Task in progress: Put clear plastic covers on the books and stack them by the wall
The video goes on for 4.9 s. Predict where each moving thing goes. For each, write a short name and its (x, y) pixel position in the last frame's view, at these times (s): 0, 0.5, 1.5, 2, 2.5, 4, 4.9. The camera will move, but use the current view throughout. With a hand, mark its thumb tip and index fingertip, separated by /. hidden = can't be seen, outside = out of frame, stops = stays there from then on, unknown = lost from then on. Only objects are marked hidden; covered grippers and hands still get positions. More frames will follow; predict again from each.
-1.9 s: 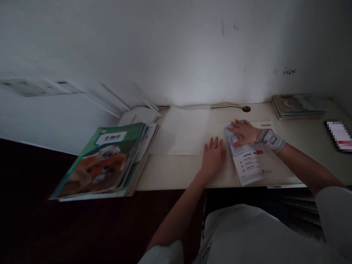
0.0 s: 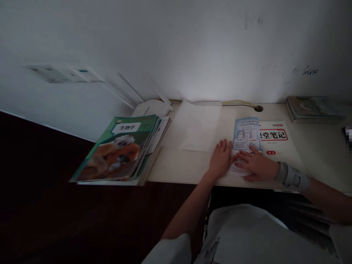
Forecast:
left hand: (237, 156)/(231, 142) (231, 154)/(230, 143) (229, 148)/(229, 140) (230, 138)/(228, 134) (236, 166)/(233, 153) (227, 165)/(229, 153) (257, 159)/(255, 147)
right hand: (244, 179)/(236, 166) (243, 192)/(235, 170) (241, 148)/(239, 139) (239, 150)/(236, 140) (238, 165)/(233, 153) (238, 181)/(231, 173) (258, 127)/(255, 123)

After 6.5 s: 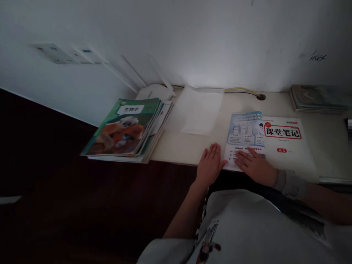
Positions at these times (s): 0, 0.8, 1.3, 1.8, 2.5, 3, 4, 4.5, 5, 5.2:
orange Chinese workbook with clear jacket: (265, 144) (262, 145) (279, 147) (282, 147) (286, 147) (285, 148) (263, 142) (260, 135) (262, 129) (261, 135)
left hand: (225, 159)/(219, 146) (210, 156)/(193, 143) unknown
right hand: (242, 169)/(234, 163) (241, 141)/(246, 125) (283, 126)/(265, 120) (342, 129)/(342, 121) outside (304, 157)/(303, 150) (276, 154)/(270, 143) (289, 129)/(291, 125) (287, 118)/(287, 120) (285, 118)/(286, 120)

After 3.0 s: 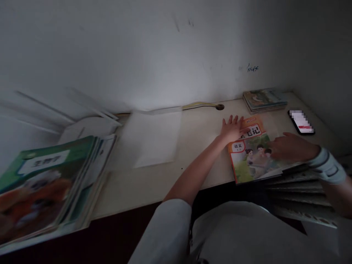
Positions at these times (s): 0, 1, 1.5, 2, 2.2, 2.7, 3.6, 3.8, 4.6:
orange Chinese workbook with clear jacket: (252, 150) (231, 151) (228, 143) (230, 137) (230, 143) (231, 149) (225, 134) (224, 125) (223, 127)
left hand: (248, 130)/(242, 118) (204, 146)/(202, 142) (201, 130)/(201, 129) (202, 123)/(203, 123) (204, 124)/(203, 125) (207, 133)/(202, 133) (194, 150)/(197, 151) (183, 115)/(185, 116) (188, 140)/(192, 139)
right hand: (266, 154)/(265, 148) (245, 158)/(238, 149) (251, 130)/(253, 126) (248, 121)/(249, 122) (247, 121)/(248, 122) (247, 129)/(252, 128) (259, 140)/(256, 143) (259, 103)/(260, 105) (265, 126)/(259, 125)

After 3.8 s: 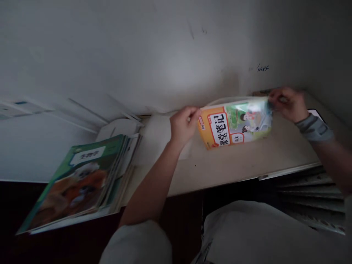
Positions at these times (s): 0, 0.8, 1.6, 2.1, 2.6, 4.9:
orange Chinese workbook with clear jacket: (234, 125) (234, 126) (236, 139) (235, 140) (236, 140) (233, 129)
left hand: (197, 115)/(199, 116) (202, 139)/(205, 138) (218, 169)/(214, 176) (237, 179)/(242, 170) (249, 185)/(243, 170) (210, 117)/(210, 117)
right hand: (270, 102)/(271, 104) (276, 125)/(269, 124) (266, 160)/(270, 164) (267, 159)/(266, 155) (241, 180)/(238, 171) (247, 115)/(249, 112)

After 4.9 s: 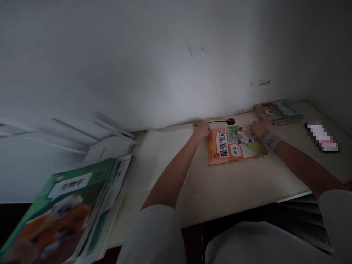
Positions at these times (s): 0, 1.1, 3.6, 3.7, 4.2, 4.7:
orange Chinese workbook with clear jacket: (235, 143) (235, 146) (279, 114) (279, 115) (281, 116) (264, 122)
left hand: (211, 131)/(211, 130) (227, 133)/(224, 133) (268, 126)/(261, 121) (267, 125)/(261, 121) (262, 126)/(252, 123) (256, 127)/(253, 125)
right hand: (251, 128)/(252, 125) (232, 135)/(231, 129) (290, 120)/(286, 123) stops

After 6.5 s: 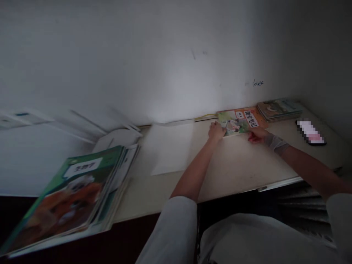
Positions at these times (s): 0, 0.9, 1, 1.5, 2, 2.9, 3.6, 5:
orange Chinese workbook with clear jacket: (241, 121) (248, 120) stops
clear plastic book cover: hidden hidden hidden (171, 149) (167, 144) (252, 171) (244, 170) hidden
left hand: (226, 129)/(222, 123) (247, 131)/(242, 121) (234, 129)/(231, 121) (157, 157)/(148, 146) (148, 151)/(152, 150) (247, 164)/(243, 153) (230, 161)/(227, 156) (141, 170)/(128, 161)
right hand: (248, 126)/(250, 128) (257, 130)/(257, 122) (256, 130)/(257, 122) (192, 169)/(187, 159) (189, 157)/(190, 146) (248, 154)/(246, 157) (244, 151)/(247, 154) (270, 152)/(268, 140)

